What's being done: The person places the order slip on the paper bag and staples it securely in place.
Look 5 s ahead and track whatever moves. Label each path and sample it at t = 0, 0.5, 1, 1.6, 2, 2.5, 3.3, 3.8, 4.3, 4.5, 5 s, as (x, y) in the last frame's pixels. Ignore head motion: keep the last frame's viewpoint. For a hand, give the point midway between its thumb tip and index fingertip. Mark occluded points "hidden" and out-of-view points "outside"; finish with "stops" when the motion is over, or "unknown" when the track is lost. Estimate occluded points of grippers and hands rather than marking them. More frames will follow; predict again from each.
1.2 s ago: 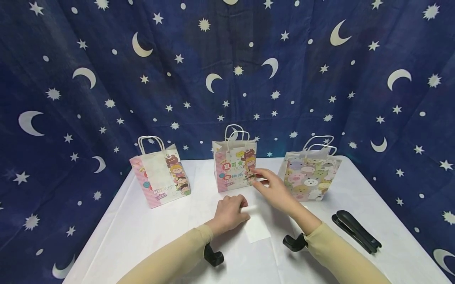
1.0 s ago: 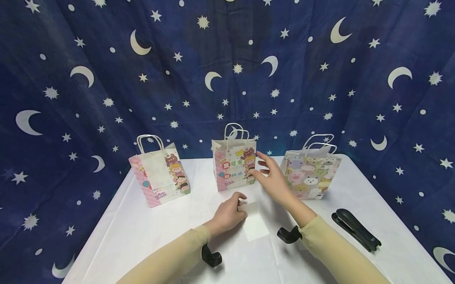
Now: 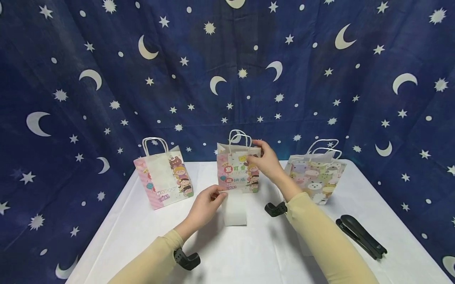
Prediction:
pink cartoon paper bag: (238, 169) (238, 174) (237, 179) (237, 181) (236, 182) stops
white order slip: (235, 208) (229, 194) (231, 182) (232, 179) (231, 178) (231, 177) (235, 182) stops
left hand: (228, 194) (225, 180) (226, 170) (226, 166) (226, 165) (222, 162) (227, 168) stops
right hand: (251, 149) (249, 157) (247, 160) (244, 164) (241, 165) (242, 164) (246, 167) (246, 168) (245, 167) (250, 168) (284, 203)

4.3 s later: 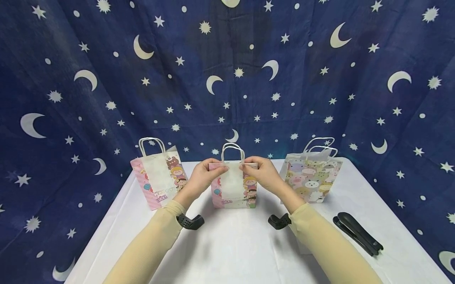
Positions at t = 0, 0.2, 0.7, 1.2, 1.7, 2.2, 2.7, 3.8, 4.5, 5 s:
black stapler: (358, 234) (358, 234) (358, 234) (358, 234) (358, 234) (357, 234) (356, 234) (339, 229) (280, 159) (247, 139)
right hand: (243, 167) (247, 167) (281, 202) (317, 206) (341, 215) (353, 219) (353, 222) (336, 222) (277, 154) (242, 142)

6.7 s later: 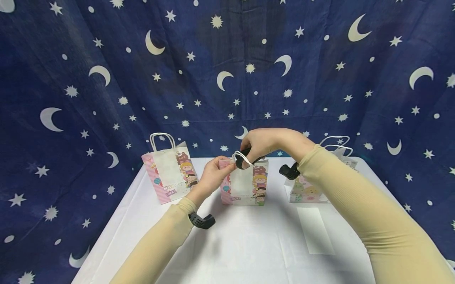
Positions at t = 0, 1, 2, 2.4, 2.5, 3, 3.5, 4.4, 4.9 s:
white order slip: (242, 180) (244, 180) (244, 181) (244, 181) (244, 181) (245, 182) (246, 183) (246, 179) (240, 170)
black stapler: (246, 155) (246, 161) (246, 161) (247, 161) (247, 162) (248, 163) (249, 166) (267, 136) (281, 126)
left hand: (236, 166) (238, 166) (239, 166) (239, 166) (239, 166) (242, 168) (244, 170) (240, 166) (233, 156)
right hand: (244, 164) (250, 170) (252, 169) (251, 169) (251, 169) (254, 172) (254, 174) (260, 141) (272, 131)

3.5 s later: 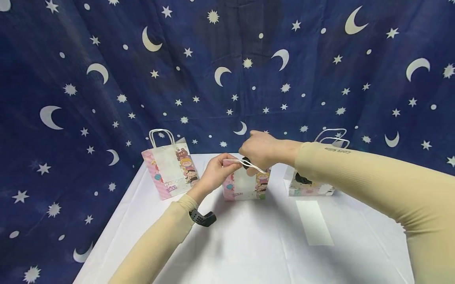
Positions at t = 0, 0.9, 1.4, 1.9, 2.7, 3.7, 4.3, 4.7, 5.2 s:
pink cartoon paper bag: (245, 179) (246, 176) (240, 169) (236, 166) stops
white order slip: (245, 177) (244, 174) (238, 165) (234, 162) stops
black stapler: (247, 161) (267, 130) (280, 120) (311, 181) (356, 222) (366, 219) (365, 216) (367, 221) (369, 222)
left hand: (242, 165) (239, 161) (232, 152) (228, 147) (223, 146) (223, 143) (212, 136) (225, 165) (253, 206)
right hand: (253, 168) (258, 136) (270, 126) (300, 184) (340, 211) (355, 213) (362, 214) stops

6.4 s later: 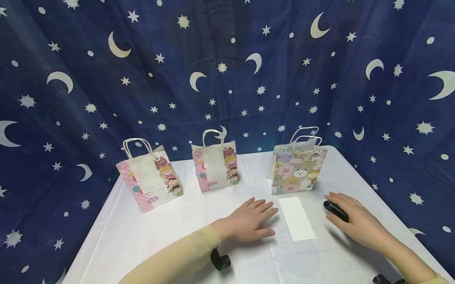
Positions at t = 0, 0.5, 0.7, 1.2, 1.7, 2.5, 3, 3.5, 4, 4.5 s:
white order slip: (296, 218) (297, 218) (296, 219) (292, 222) (264, 227) (263, 227) (263, 226) (264, 227) (264, 224) (262, 218)
left hand: (279, 222) (295, 226) (297, 230) (291, 237) (261, 238) (256, 212) (256, 214) (258, 212) (258, 211) (258, 200)
right hand: (328, 207) (319, 210) (315, 211) (308, 214) (302, 217) (302, 215) (304, 208) (330, 162) (322, 147) (314, 150)

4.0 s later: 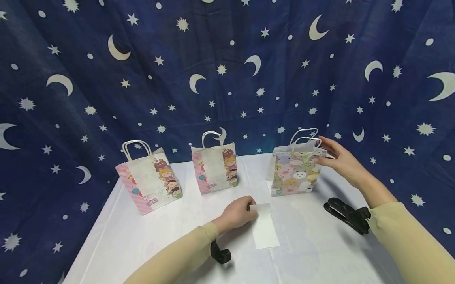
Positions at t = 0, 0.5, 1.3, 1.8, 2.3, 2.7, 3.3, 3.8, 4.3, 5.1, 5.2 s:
pastel animal-print paper bag: (296, 170) (294, 173) (284, 176) (280, 178) (278, 181) stops
white order slip: (264, 226) (262, 220) (271, 196) (276, 182) stops
left hand: (257, 213) (257, 202) (267, 179) (272, 169) (272, 166) (272, 164) (269, 161) (266, 155) (271, 166) stops
right hand: (321, 148) (313, 152) (302, 160) (295, 163) (291, 166) (289, 166) (289, 165) (289, 168) (289, 168) (305, 163) (311, 167)

